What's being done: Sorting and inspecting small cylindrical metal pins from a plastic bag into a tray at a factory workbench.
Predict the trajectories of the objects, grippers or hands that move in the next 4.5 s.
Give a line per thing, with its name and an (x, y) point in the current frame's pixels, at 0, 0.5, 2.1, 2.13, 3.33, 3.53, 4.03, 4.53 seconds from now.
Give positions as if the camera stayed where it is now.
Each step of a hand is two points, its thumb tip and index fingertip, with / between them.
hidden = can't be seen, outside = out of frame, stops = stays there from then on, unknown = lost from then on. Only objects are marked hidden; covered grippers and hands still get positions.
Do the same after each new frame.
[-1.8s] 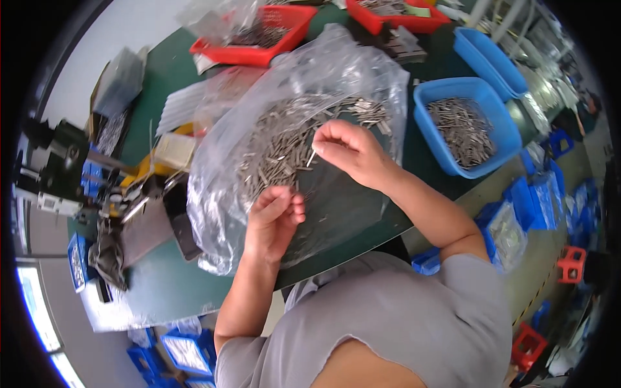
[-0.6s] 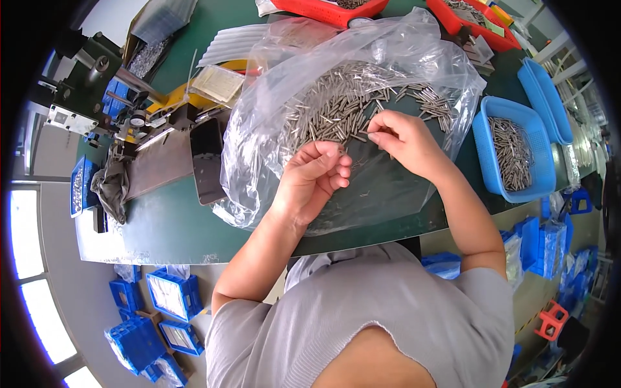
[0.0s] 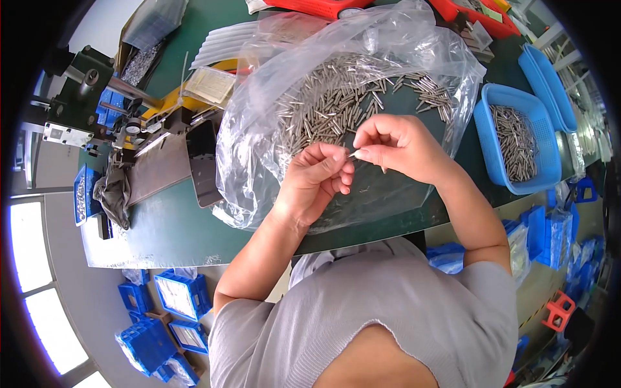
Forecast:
small metal ring gauge: (347, 155) (333, 145) (341, 152) (338, 149) (343, 150) (341, 151) (345, 155) (345, 155)
small metal pin: (353, 154) (372, 117) hidden hidden hidden hidden hidden hidden
small metal pin: hidden hidden (351, 141) (358, 130) hidden hidden hidden hidden
left hand: (336, 152)/(344, 153) (324, 146)/(332, 146) (329, 149)/(337, 152) (328, 149)/(336, 152) (331, 150)/(339, 151) stops
right hand: (364, 151)/(364, 147) (380, 106)/(372, 109) (363, 129)/(364, 132) (373, 119)/(371, 123) (383, 121)/(383, 116) (387, 115)/(380, 107) (355, 142)/(354, 140) (353, 150)/(356, 150)

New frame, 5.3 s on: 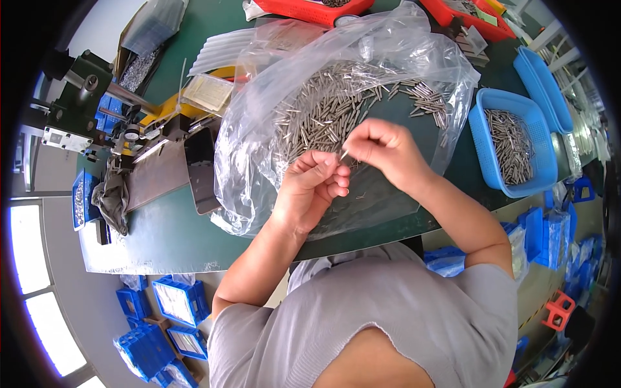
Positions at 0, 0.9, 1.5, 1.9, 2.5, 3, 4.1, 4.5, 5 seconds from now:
small metal pin: hidden (351, 151) (339, 162) hidden hidden hidden hidden hidden hidden
small metal pin: hidden hidden hidden (357, 155) (357, 154) (345, 158) hidden hidden hidden
small metal pin: hidden hidden hidden hidden hidden hidden hidden (356, 146) (340, 158)
right hand: (352, 142)/(352, 143) (358, 139)/(358, 140) (348, 159)/(347, 161) (384, 110)/(378, 112) (364, 150)/(366, 146) (354, 151)/(352, 150) (357, 153)/(360, 143) (359, 135)/(357, 138) (349, 154)/(348, 153)

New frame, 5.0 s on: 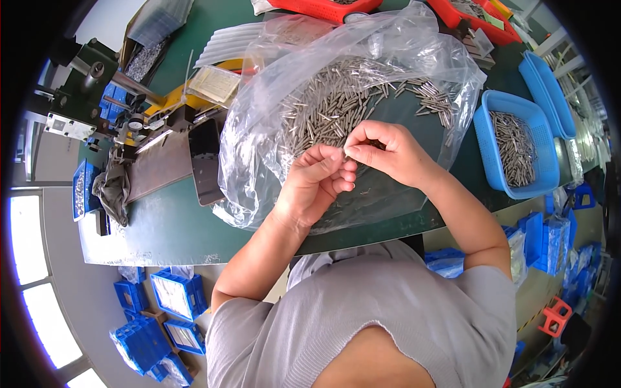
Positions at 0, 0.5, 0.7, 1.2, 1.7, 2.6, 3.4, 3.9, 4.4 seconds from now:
small metal ring gauge: (344, 156) (336, 161) (341, 154) (337, 150) (347, 156) (345, 159) (302, 137) (312, 140) (339, 153)
small metal pin: hidden hidden hidden (369, 119) (352, 152) (345, 158) hidden hidden hidden
left hand: (333, 153)/(341, 154) (324, 156)/(331, 156) (330, 151)/(336, 152) (326, 148)/(333, 152) (335, 153)/(343, 155) (336, 155)/(342, 159) (290, 135)/(297, 134) (300, 138)/(308, 138) (329, 149)/(338, 151)
right hand: (355, 151)/(354, 150) (514, 114)/(515, 112) (519, 120)/(522, 114) (380, 120)/(379, 113) (365, 147)/(364, 145) (349, 159)/(353, 157) (332, 175)/(327, 168) (361, 148)/(358, 140) (357, 140)/(358, 138)

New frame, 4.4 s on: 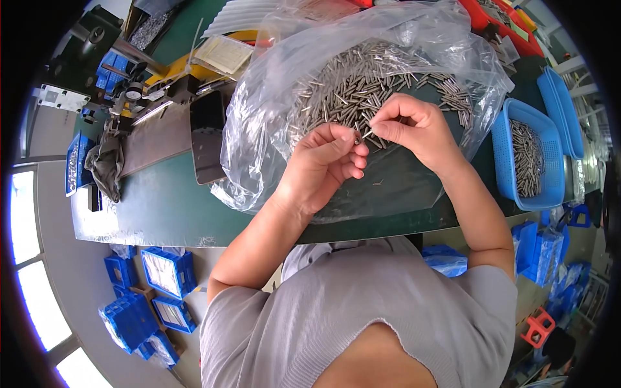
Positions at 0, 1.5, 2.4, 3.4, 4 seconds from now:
small metal ring gauge: (356, 138) (346, 131) (359, 139) (344, 130) (352, 134)
small metal pin: hidden hidden (364, 132) (407, 99) hidden
left hand: (345, 132)/(355, 136) (334, 126)/(342, 130) (347, 134)/(355, 138) (334, 127)/(343, 129) (339, 129)/(347, 133)
right hand: (377, 127)/(377, 125) (369, 132)/(375, 124) (376, 123)/(372, 124) (407, 90)/(400, 88) (379, 130)/(379, 127)

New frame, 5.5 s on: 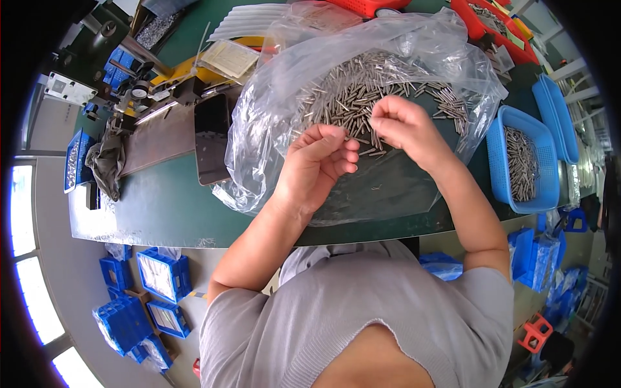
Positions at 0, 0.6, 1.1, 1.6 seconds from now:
small metal ring gauge: (346, 135) (359, 146) (341, 134) (348, 136)
small metal pin: (371, 126) (361, 147) hidden hidden
left hand: (335, 132)/(344, 134) (348, 140)/(355, 144) (331, 130)/(339, 132) (336, 132)/(343, 135)
right hand: (373, 126)/(375, 124) (368, 140)/(368, 139) (374, 138)/(374, 131) (374, 138)/(378, 134)

